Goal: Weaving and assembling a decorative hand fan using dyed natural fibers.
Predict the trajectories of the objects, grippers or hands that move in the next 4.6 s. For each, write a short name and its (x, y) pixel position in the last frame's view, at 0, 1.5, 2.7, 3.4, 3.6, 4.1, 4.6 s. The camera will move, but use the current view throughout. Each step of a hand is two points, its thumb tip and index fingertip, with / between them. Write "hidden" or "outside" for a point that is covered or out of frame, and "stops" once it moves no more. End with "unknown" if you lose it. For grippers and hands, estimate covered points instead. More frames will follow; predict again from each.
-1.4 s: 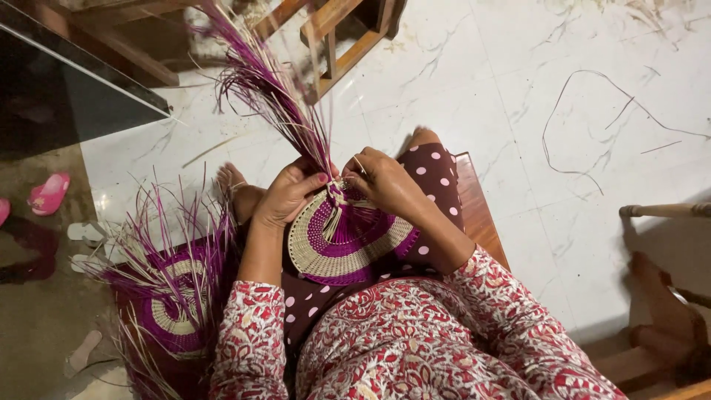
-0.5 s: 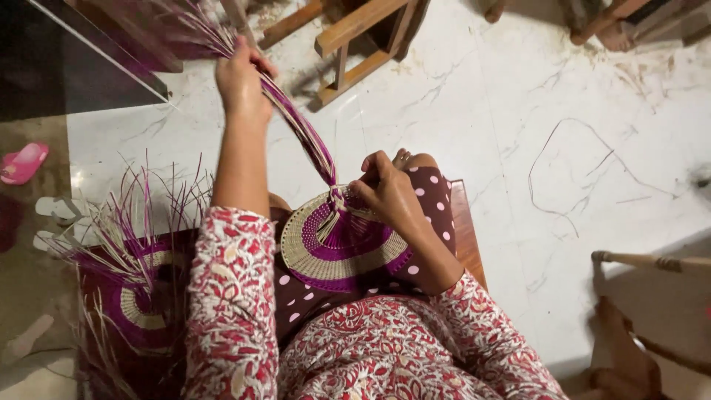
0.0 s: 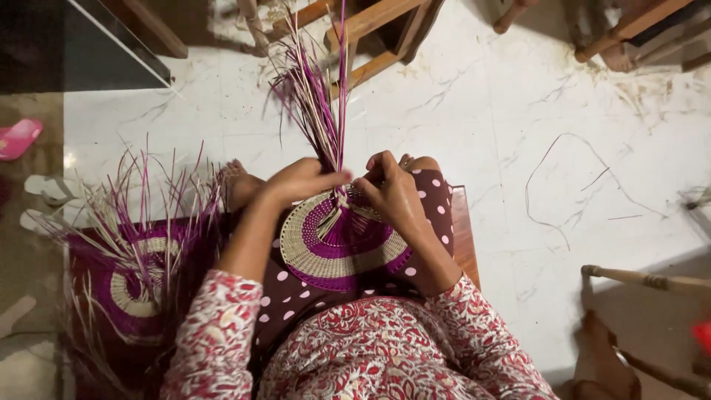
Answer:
purple and cream woven fan with long fiber bundle: (339, 224) (355, 224) (351, 222) (358, 225) stops
thin purple fiber strand: hidden hidden (504, 76) (391, 110) (405, 142) (427, 146) (408, 77)
left hand: (353, 177)/(324, 192) (363, 81)/(355, 84) (352, 82)/(342, 85) (359, 86)/(348, 84) (361, 86)/(348, 85) (363, 83)/(352, 74) (356, 96)/(349, 90)
right hand: (356, 186)/(369, 170) (376, 87)/(372, 84) (675, 61)/outside (380, 51)/(407, 55) (385, 56)/(399, 53) (363, 62)/(383, 74) (401, 82)/(409, 74)

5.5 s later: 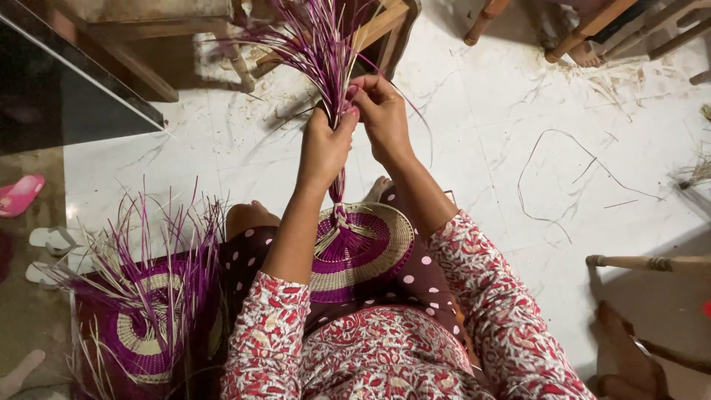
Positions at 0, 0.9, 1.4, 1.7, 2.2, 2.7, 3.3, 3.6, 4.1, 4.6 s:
purple and cream woven fan with long fiber bundle: (349, 233) (352, 233) (348, 234) (346, 239) (342, 230) (335, 245) (365, 230) (384, 208) (367, 247) (365, 250)
thin purple fiber strand: (400, 93) (410, 97) (406, 92) (407, 124) (390, 114) hidden hidden hidden hidden hidden
left hand: (354, 111)/(346, 113) (348, 121)/(345, 113) (346, 125)/(347, 121) (336, 140)/(353, 131) (297, 107)/(321, 114) (308, 88)/(310, 94) (336, 173)/(317, 156) (357, 208)/(341, 177) (70, 397)/outside outside
right hand: (349, 86)/(349, 82) (356, 113)/(339, 111) (342, 125)/(345, 117) (360, 92)/(368, 94) (358, 116)/(349, 97) (316, 190)/(329, 187) (331, 173)/(348, 168) (327, 172)/(342, 160) (325, 274)/(333, 264) (312, 281)/(311, 264)

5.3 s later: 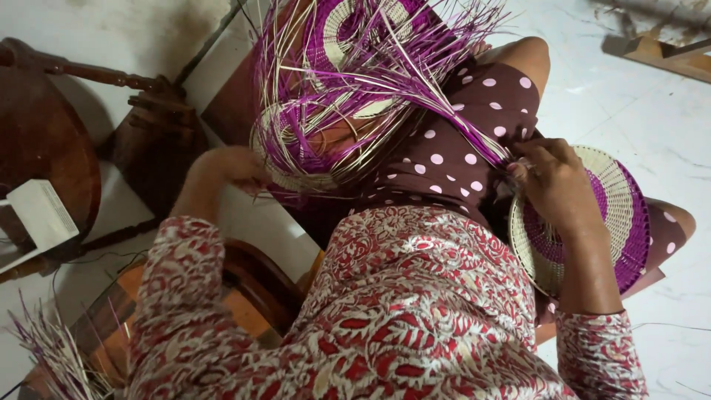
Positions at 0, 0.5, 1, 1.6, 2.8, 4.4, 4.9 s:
purple and cream woven fan with long fiber bundle: (561, 211) (580, 213) (572, 209) stops
long purple fiber strand: hidden (347, 159) (416, 168) (459, 141) (583, 116) (581, 154) (549, 193)
left hand: (271, 178)/(266, 186) (355, 139)/(360, 145) (434, 160)/(419, 181) (433, 151)/(428, 163) (385, 92)/(384, 102) (444, 91)/(446, 86) (367, 25)/(375, 22)
right hand: (515, 168)/(518, 145) (514, 137)/(518, 127) (464, 140)/(445, 143) (505, 125)/(505, 127) outside unknown

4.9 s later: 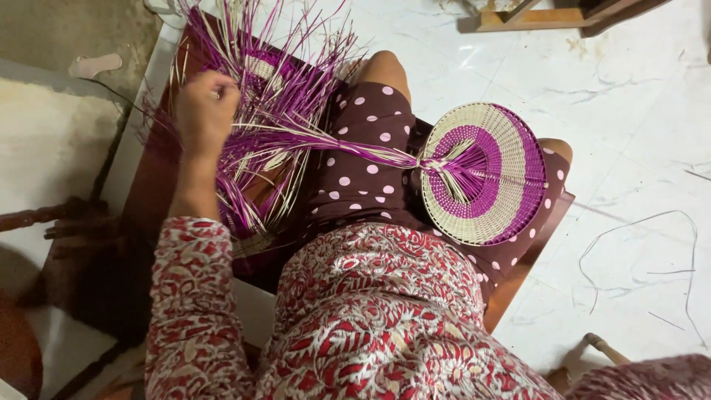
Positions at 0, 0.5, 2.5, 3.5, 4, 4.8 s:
purple and cream woven fan with long fiber bundle: (469, 170) (469, 170) (469, 170) (487, 127) (485, 174) (474, 161)
left hand: (229, 90)/(235, 85) (189, 13)/outside (129, 137)/(139, 133) (494, 81)/(490, 72) (513, 133)/(537, 118) (478, 114)/(487, 107)

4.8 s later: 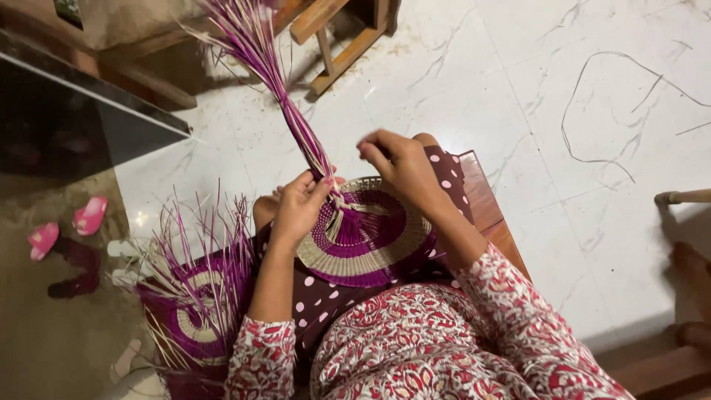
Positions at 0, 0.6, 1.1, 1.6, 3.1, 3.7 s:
purple and cream woven fan with long fiber bundle: (351, 220) (345, 223) (353, 226) (362, 230) stops
left hand: (320, 195)/(324, 184) (309, 183)/(322, 176) (325, 200)/(331, 191) (330, 202)/(335, 190) (330, 201)/(335, 196) (335, 196)/(329, 214)
right hand: (359, 151)/(357, 149) (346, 185)/(344, 182) (343, 190)/(344, 184) (334, 193)/(340, 188) (342, 184)/(341, 183) (339, 185)/(346, 185)

